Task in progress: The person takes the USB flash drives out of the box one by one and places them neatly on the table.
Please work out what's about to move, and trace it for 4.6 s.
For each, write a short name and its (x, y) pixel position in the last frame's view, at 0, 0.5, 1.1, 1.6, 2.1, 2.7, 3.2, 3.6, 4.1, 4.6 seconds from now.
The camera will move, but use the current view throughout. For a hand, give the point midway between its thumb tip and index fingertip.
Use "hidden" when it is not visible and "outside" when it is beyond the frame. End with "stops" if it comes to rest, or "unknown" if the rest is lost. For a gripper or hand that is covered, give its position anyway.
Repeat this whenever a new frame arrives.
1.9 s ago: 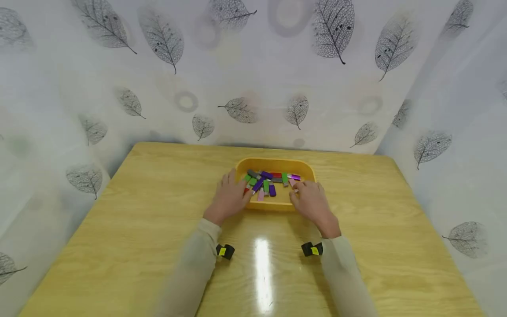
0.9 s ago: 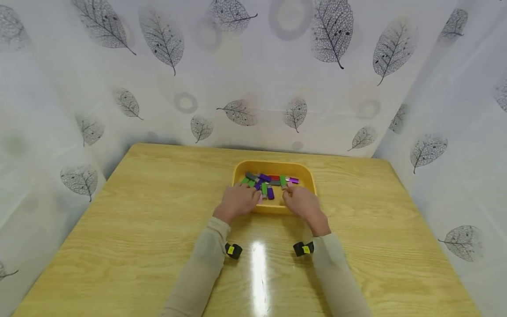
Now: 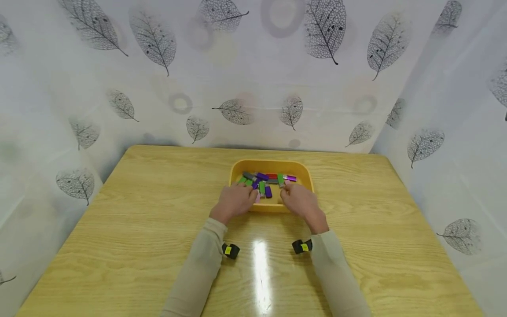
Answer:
left hand: (255, 192) (253, 192) (246, 182) (246, 183) stops
right hand: (283, 195) (287, 194) (286, 186) (285, 181) (280, 186) (282, 191) (277, 193) (278, 184) (281, 175) (279, 177)

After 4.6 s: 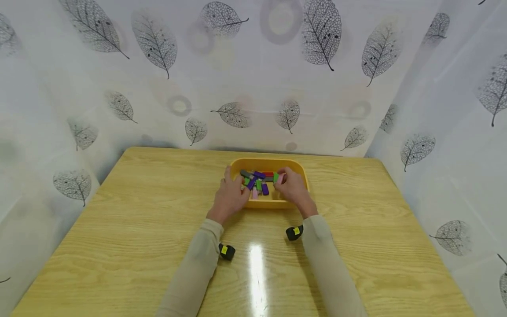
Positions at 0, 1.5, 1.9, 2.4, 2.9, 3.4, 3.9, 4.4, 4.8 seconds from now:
pink USB flash drive: (280, 180) (282, 175) (286, 175) (290, 182) (287, 198) (281, 214) (277, 222) (277, 225) (278, 226)
right hand: (277, 179) (277, 175) (281, 175) (284, 182) (282, 203) (277, 220) (274, 227) (273, 232) (274, 233)

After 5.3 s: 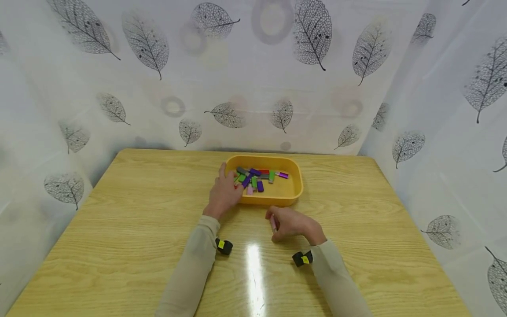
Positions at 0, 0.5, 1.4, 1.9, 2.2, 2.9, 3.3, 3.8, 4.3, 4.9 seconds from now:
left hand: (237, 181) (227, 172) stops
right hand: (269, 231) (271, 229) (271, 229) (269, 226) (270, 226) (264, 225) (246, 259) (201, 292) (200, 290) (199, 315)

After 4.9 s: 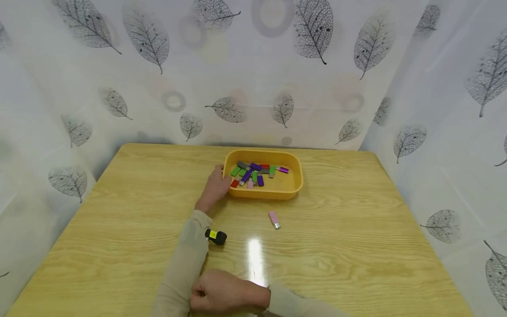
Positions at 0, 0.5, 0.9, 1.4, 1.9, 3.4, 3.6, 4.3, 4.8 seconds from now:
right hand: (199, 308) (206, 294) (229, 248) (257, 209) (269, 192) (260, 185) (261, 187) (258, 181) (258, 181)

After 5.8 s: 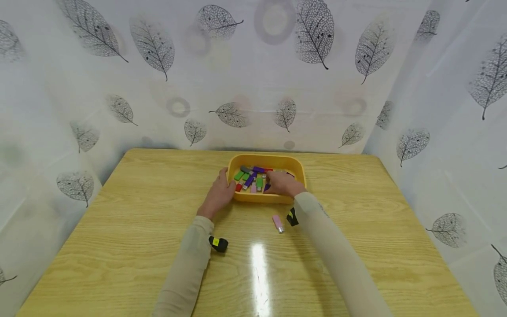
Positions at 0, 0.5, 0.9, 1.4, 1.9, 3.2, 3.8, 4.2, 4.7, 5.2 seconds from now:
purple USB flash drive: (268, 187) (269, 185) (270, 184) (271, 183) (272, 182) (266, 204) (264, 220) (263, 224) stops
right hand: (264, 188) (265, 188) (266, 189) (267, 189) (269, 188) (262, 206) (260, 223) (260, 228) stops

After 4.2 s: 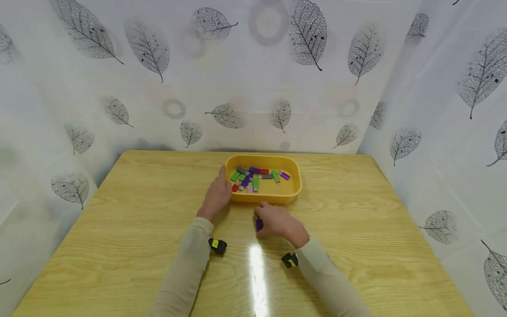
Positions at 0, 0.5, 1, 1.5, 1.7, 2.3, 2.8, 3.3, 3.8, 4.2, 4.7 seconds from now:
right hand: (256, 228) (256, 229) (256, 229) (256, 225) (257, 218) (266, 201) (273, 187) (275, 180) stops

